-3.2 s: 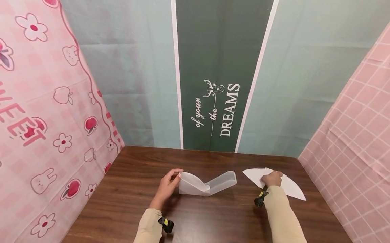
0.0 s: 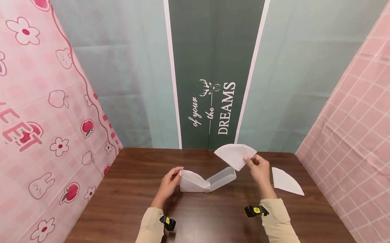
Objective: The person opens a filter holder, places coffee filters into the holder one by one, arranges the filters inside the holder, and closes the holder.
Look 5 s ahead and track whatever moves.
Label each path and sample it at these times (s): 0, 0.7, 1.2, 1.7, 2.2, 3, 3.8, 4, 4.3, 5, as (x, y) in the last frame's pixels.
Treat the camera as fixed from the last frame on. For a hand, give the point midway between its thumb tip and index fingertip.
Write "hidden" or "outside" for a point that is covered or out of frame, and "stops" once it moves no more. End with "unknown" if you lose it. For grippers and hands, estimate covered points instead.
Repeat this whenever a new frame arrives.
white fan-shaped coffee filter: (235, 155) (226, 155) (218, 156) (211, 157) (212, 157) (208, 160) (204, 162) (204, 162) (202, 162) (202, 168)
left hand: (186, 172) (185, 172) (185, 172) (185, 172) (184, 171) (187, 163) (194, 168) (194, 168) (190, 167) (193, 172)
right hand: (251, 159) (242, 158) (234, 159) (225, 160) (227, 160) (222, 162) (219, 164) stops

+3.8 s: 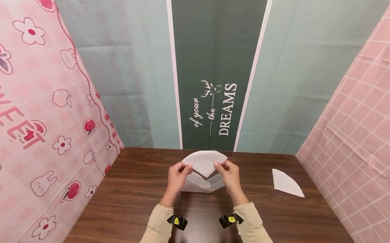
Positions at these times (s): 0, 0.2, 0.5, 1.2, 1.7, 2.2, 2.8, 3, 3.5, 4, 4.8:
white fan-shaped coffee filter: (205, 162) (205, 162) (202, 162) (203, 169) (203, 174) (204, 175) (209, 172) (208, 171) (205, 172) (202, 172) (195, 174)
left hand: (195, 168) (194, 168) (191, 167) (194, 172) (196, 176) (196, 176) (185, 172) stops
right hand: (219, 165) (219, 165) (221, 166) (220, 166) (217, 170) (218, 173) (224, 171) (223, 171) (218, 171) (215, 171) (208, 172)

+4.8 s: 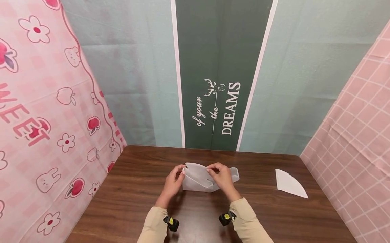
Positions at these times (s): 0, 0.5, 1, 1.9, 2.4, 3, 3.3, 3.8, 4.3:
right hand: (211, 171) (207, 174) (208, 176) (207, 180) (205, 182) (207, 180) (205, 181) (208, 182) (208, 182)

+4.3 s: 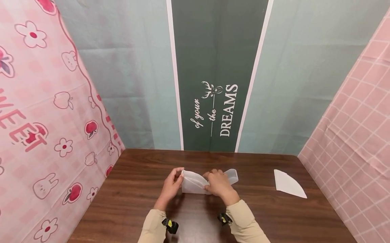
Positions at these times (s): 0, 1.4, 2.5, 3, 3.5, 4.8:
right hand: (208, 184) (221, 177) (244, 168) (254, 172) (261, 178) (278, 187)

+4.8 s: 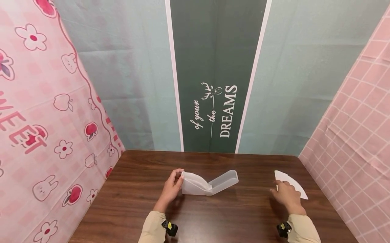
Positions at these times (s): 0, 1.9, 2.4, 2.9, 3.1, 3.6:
right hand: (279, 188) (299, 189) (301, 190) unknown

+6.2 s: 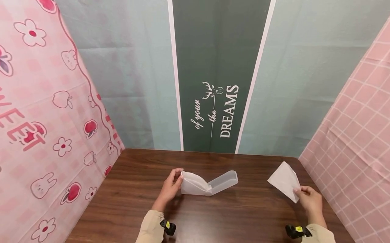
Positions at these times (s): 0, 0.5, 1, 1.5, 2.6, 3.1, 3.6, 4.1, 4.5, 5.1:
white fan-shaped coffee filter: (284, 181) (282, 179) (279, 175) (274, 171) (252, 163) (242, 161) (231, 161) (223, 165) (218, 165) (211, 167)
right hand: (305, 193) (300, 190) (296, 186) (292, 181) (268, 171) (258, 169) (247, 168) (240, 169) (235, 169) (225, 171)

